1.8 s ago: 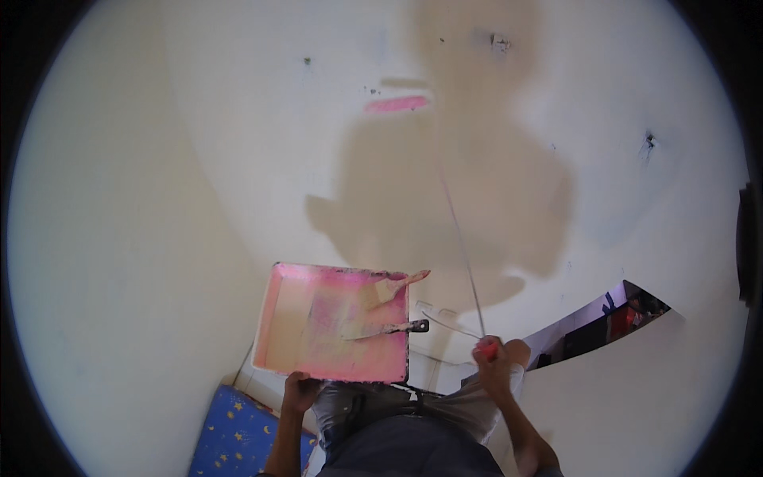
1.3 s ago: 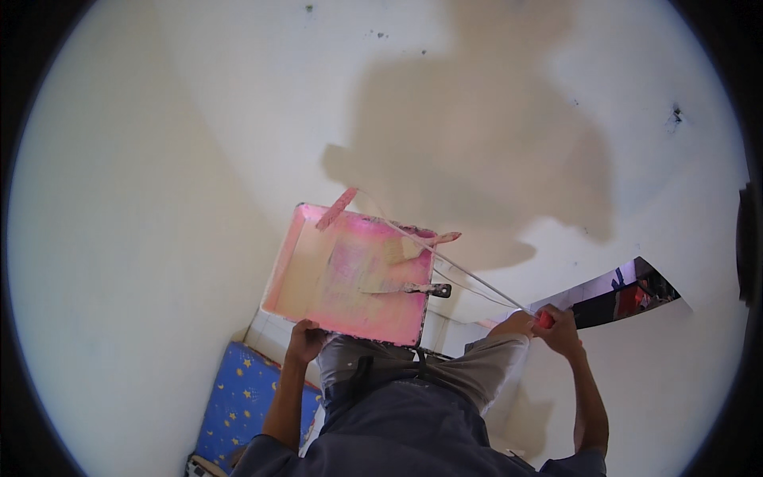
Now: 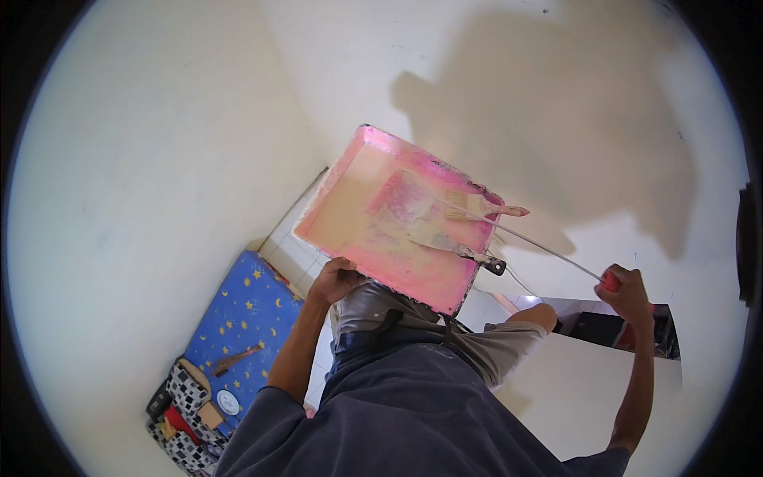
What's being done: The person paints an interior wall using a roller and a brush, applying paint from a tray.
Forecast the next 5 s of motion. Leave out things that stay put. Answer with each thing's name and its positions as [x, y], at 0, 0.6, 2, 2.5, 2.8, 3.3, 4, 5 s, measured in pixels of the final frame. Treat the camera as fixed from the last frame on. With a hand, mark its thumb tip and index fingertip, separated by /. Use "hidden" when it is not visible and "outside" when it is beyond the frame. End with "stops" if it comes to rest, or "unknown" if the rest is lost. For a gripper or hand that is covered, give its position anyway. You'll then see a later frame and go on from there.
pink paint tray: [399, 221] [399, 219] [403, 213] [408, 210] [415, 209] [422, 213] [449, 206] [442, 213]
pink paint roller with long red-grip handle: [507, 229] [501, 218] [523, 246] [514, 254] [513, 259] [521, 279] [525, 309] [527, 320]
paintbrush with pink-stained handle: [484, 209] [481, 210] [487, 207] [486, 211] [499, 221] [495, 236] [502, 252] [491, 261]
putty knife with black handle: [459, 249] [457, 248] [457, 248] [460, 251] [463, 255] [462, 268] [462, 262] [448, 265]
left hand: [351, 262]/[364, 253] [349, 260]/[362, 252] [348, 256]/[357, 248] [354, 255]/[368, 243] [360, 246]/[373, 239] [367, 246]/[372, 239] [387, 197]/[397, 205] [379, 190]/[392, 199]
right hand: [600, 288]/[609, 279] [590, 273]/[602, 264] [592, 314]/[605, 300] [579, 333]/[591, 321] [575, 348]/[589, 333] [582, 362]/[593, 352] [506, 426]/[520, 429] [480, 312]/[478, 319]

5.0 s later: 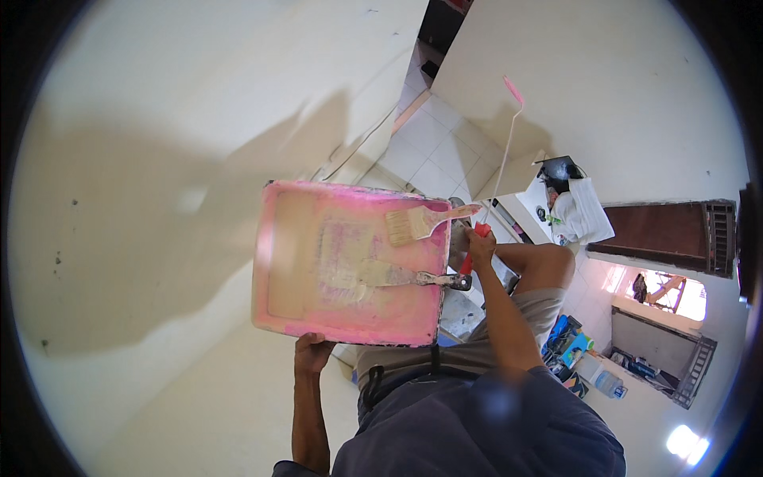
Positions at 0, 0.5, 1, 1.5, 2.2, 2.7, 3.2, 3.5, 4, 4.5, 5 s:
pink paint tray: [353, 262] [360, 257] [364, 250] [358, 249] [354, 298] [357, 311] [416, 332] [420, 331] [422, 326] stops
pink paint roller with long red-grip handle: [500, 179] [500, 174] [495, 182] [508, 167] [497, 152] [509, 160] [585, 195] [587, 207] [578, 199] [553, 152] [198, 270]
paintbrush with pink-stained handle: [426, 222] [437, 229] [442, 232] [437, 229] [433, 263] [448, 284] [505, 322] [499, 318] [504, 312] [498, 318] hidden
putty knife with black handle: [414, 278] [417, 282] [416, 282] [415, 278] [405, 323] [408, 341] [464, 358] [463, 353] [464, 353] [463, 365] [463, 365]
left hand: [317, 338]/[326, 317] [315, 329]/[329, 311] [313, 320]/[320, 315] [320, 313]/[317, 315] [321, 308]/[331, 294] [327, 315]/[337, 303] [392, 345]/[401, 340] [401, 342]/[405, 341] [397, 335]/[400, 326] [352, 260]/[363, 257] [369, 258]/[371, 245]
right hand: [468, 230]/[473, 230] [467, 232]/[473, 233] [464, 261]/[467, 261] [447, 281]/[451, 280] [449, 255]/[452, 251] [494, 236]/[498, 229] [559, 269]/[563, 263] [563, 278]/[567, 272] [555, 284]/[561, 280] [524, 297]/[533, 289] [316, 335]/[318, 312]

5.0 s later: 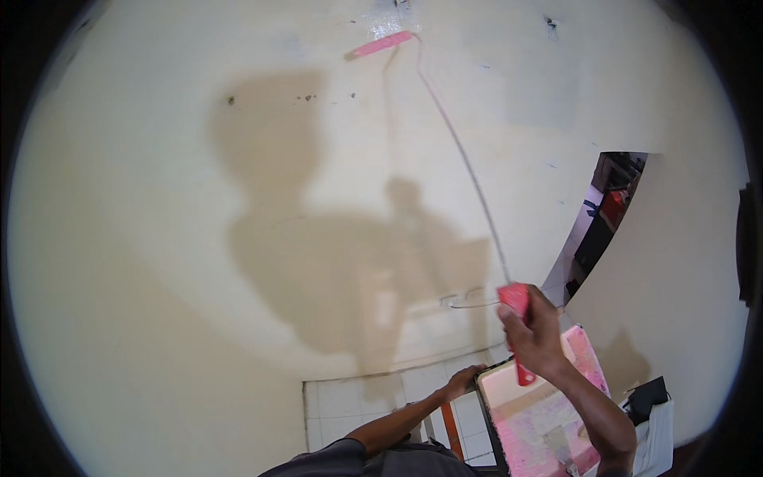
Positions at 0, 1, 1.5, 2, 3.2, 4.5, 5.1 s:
pink paint roller with long red-grip handle: [479, 191] [341, 150] [338, 173] [318, 144] [364, 74] [336, 167] [331, 202]
left hand: [482, 376]/[489, 368] [484, 384]/[494, 380] [487, 384]/[496, 377] [485, 386]/[493, 377] [487, 391]/[495, 374] [483, 389]/[489, 374] [483, 374]/[489, 376]
right hand: [501, 307]/[506, 299] [353, 250]/[365, 244] [353, 280]/[369, 272] [333, 248]/[347, 241] [387, 156]/[394, 163] [349, 266]/[362, 257] [349, 307]/[363, 296]

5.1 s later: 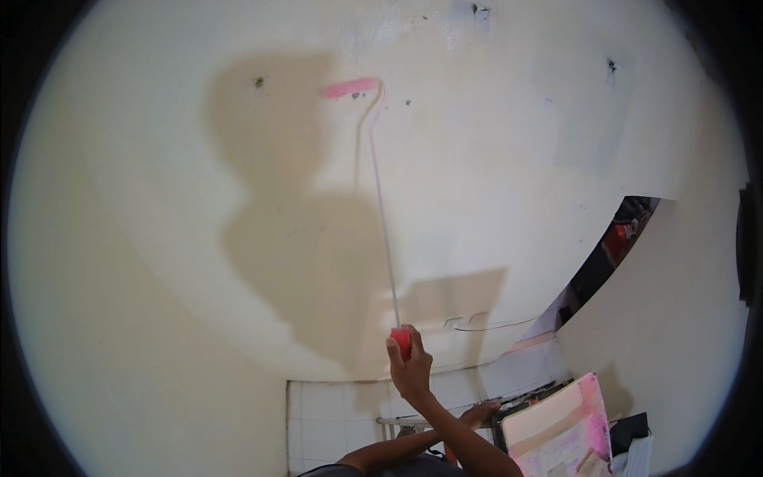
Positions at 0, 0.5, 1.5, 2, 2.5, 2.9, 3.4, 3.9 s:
pink paint roller with long red-grip handle: [384, 221] [393, 243] [410, 261] [426, 244] [443, 231] [451, 246] [438, 270] [429, 274]
right hand: [392, 342]/[405, 331] [398, 357]/[411, 344] [413, 372]/[426, 360] [431, 352]/[444, 340] [445, 342]/[458, 332] [451, 350]/[458, 346] [439, 371]/[449, 366] [435, 368]/[445, 362]

